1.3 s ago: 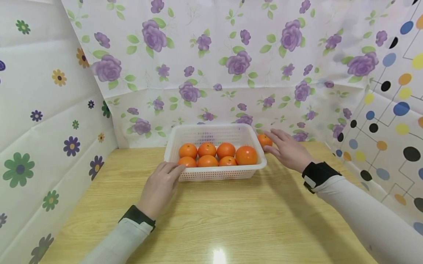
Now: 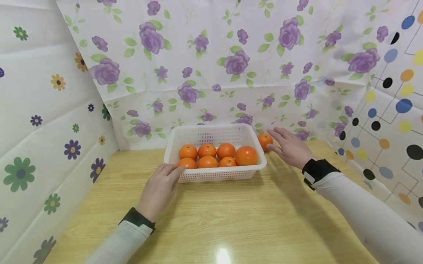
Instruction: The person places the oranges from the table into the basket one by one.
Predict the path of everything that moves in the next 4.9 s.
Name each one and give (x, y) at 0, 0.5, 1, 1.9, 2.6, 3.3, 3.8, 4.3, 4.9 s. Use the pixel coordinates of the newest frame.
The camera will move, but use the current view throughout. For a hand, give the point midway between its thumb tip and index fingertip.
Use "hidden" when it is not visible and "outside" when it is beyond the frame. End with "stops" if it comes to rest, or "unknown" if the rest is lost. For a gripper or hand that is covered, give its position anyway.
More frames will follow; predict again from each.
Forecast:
right hand: (265, 138) (264, 135) (262, 134) (259, 137) (256, 138) stops

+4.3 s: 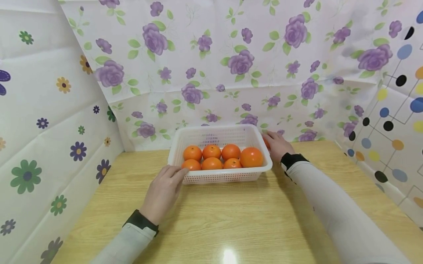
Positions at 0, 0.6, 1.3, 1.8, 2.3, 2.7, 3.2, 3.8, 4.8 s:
orange: (269, 143) (269, 143) (269, 143) (270, 144) (270, 143) (272, 144) (274, 146) (277, 148) (273, 138)
right hand: (258, 140) (258, 140) (259, 140) (260, 141) (261, 142) (264, 144) (267, 147) (271, 149) (267, 139)

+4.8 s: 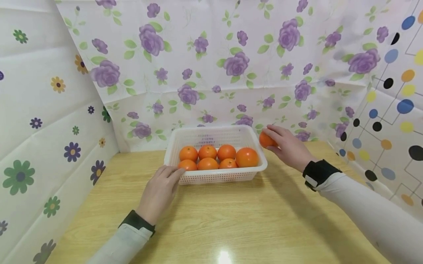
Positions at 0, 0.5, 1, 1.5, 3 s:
orange: (268, 139) (252, 136) (243, 138) (243, 143) (243, 147)
right hand: (262, 139) (246, 135) (236, 136) (237, 139) (252, 144)

